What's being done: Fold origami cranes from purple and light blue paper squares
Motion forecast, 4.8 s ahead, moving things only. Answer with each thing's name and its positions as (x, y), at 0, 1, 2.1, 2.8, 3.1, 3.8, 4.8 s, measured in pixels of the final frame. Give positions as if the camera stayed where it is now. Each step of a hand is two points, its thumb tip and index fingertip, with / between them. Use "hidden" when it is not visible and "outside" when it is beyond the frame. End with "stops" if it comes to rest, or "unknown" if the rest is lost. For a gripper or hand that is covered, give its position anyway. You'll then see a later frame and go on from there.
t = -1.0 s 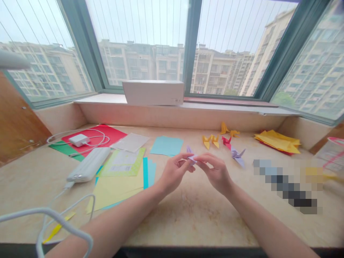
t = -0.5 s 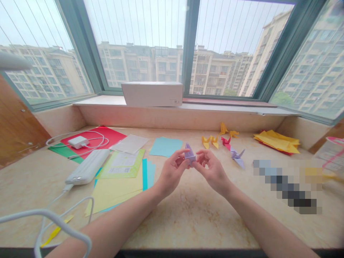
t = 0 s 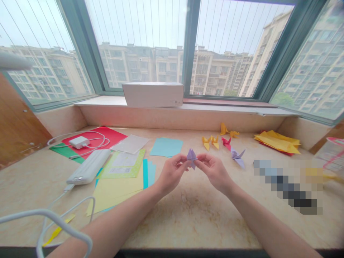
purple origami crane: (191, 158) (190, 160) (195, 163) (196, 164) (196, 164) (194, 165) (194, 167)
left hand: (192, 162)/(192, 163) (188, 159)/(192, 153) (192, 164)/(193, 160) (191, 161)/(192, 162) (193, 163)/(193, 160) (191, 161)/(190, 161) (191, 161)/(189, 166)
right hand: (194, 161)/(193, 161) (197, 164)/(193, 156) (198, 161)/(194, 154) (199, 161)/(196, 147) (199, 161)/(197, 146) (198, 163)/(194, 152) (197, 166)/(193, 161)

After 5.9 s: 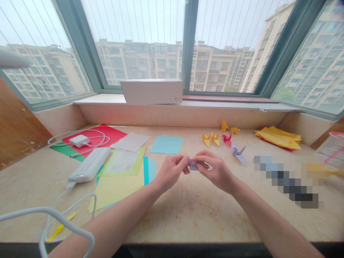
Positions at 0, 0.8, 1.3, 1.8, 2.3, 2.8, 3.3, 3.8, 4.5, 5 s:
purple origami crane: (193, 165) (198, 161) (198, 164) (201, 164) (192, 156) (193, 155) (193, 157) stops
left hand: (191, 157)/(192, 167) (194, 161)/(193, 161) (197, 164)/(197, 161) (201, 167)/(200, 163) (193, 157)/(190, 159) (194, 159)/(196, 156) (192, 157)/(197, 157) (196, 161)/(199, 159) (196, 162)/(199, 162) (196, 162)/(199, 162)
right hand: (198, 165)/(191, 163) (200, 159)/(200, 149) (199, 162)/(197, 154) (199, 159)/(200, 148) (196, 159)/(198, 149) (198, 159)/(196, 161) (200, 160)/(197, 162) (199, 162)/(198, 163) (198, 165)/(195, 166) (200, 165)/(194, 166)

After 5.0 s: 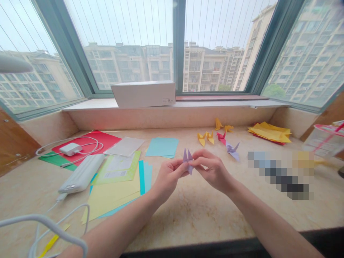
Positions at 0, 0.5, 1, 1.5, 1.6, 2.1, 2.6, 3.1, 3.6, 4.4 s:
left hand: (190, 163)/(194, 163) (189, 162)/(192, 160) (189, 163)/(192, 163) (191, 162)/(191, 166) (192, 162)/(192, 166) (191, 161)/(189, 160) (192, 164)/(192, 168) (191, 163)/(186, 168) (193, 164)/(191, 168) (186, 157)/(187, 165)
right hand: (195, 166)/(189, 168) (190, 161)/(188, 158) (190, 162)/(187, 160) (190, 159)/(188, 161) (191, 158)/(189, 160) (193, 155)/(188, 153) (193, 159)/(192, 158) (191, 160)/(188, 160) (193, 157)/(192, 162) (192, 163)/(189, 151)

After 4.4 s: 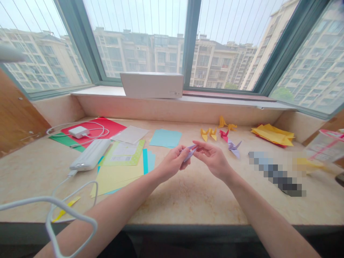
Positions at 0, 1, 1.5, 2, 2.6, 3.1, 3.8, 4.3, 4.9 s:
left hand: (190, 147)/(189, 156) (193, 153)/(192, 157) (191, 155)/(191, 156) (192, 152)/(190, 157) (192, 153)/(191, 157) (190, 151)/(191, 156) (192, 152)/(191, 156) (189, 149)/(190, 153) (189, 151)/(189, 151)
right hand: (194, 154)/(192, 143) (196, 153)/(195, 153) (197, 153)/(195, 152) (195, 154)/(195, 157) (194, 155)/(191, 156) (195, 155)/(189, 153) (194, 155)/(191, 154) (192, 154)/(192, 155) (195, 151)/(193, 152)

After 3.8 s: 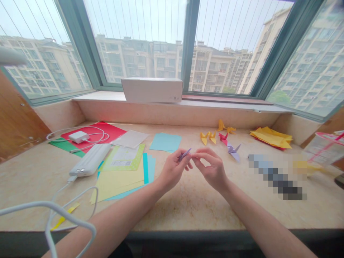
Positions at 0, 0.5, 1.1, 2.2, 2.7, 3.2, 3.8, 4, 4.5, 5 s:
purple origami crane: (185, 154) (186, 155) (189, 157) (188, 160) (190, 162) (190, 163) (189, 164) (187, 163) stops

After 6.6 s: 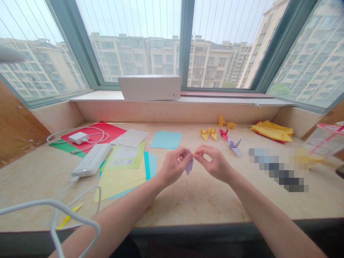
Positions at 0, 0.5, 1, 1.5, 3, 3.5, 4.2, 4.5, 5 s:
purple origami crane: (189, 163) (190, 156) (192, 157) (193, 152) (194, 153) (194, 151) (197, 148) (197, 146) (193, 151)
left hand: (194, 154)/(192, 160) (196, 156)/(194, 157) (197, 157)/(195, 160) (195, 154)/(195, 159) (194, 153)/(193, 156) (191, 149)/(189, 158) (189, 147)/(186, 155) stops
right hand: (195, 156)/(197, 161) (197, 151)/(196, 156) (196, 152)/(195, 156) (202, 145)/(196, 151) (196, 152)/(193, 148) (198, 147)/(198, 152) (204, 143)/(203, 146) (205, 143)/(203, 146) (198, 151)/(198, 158)

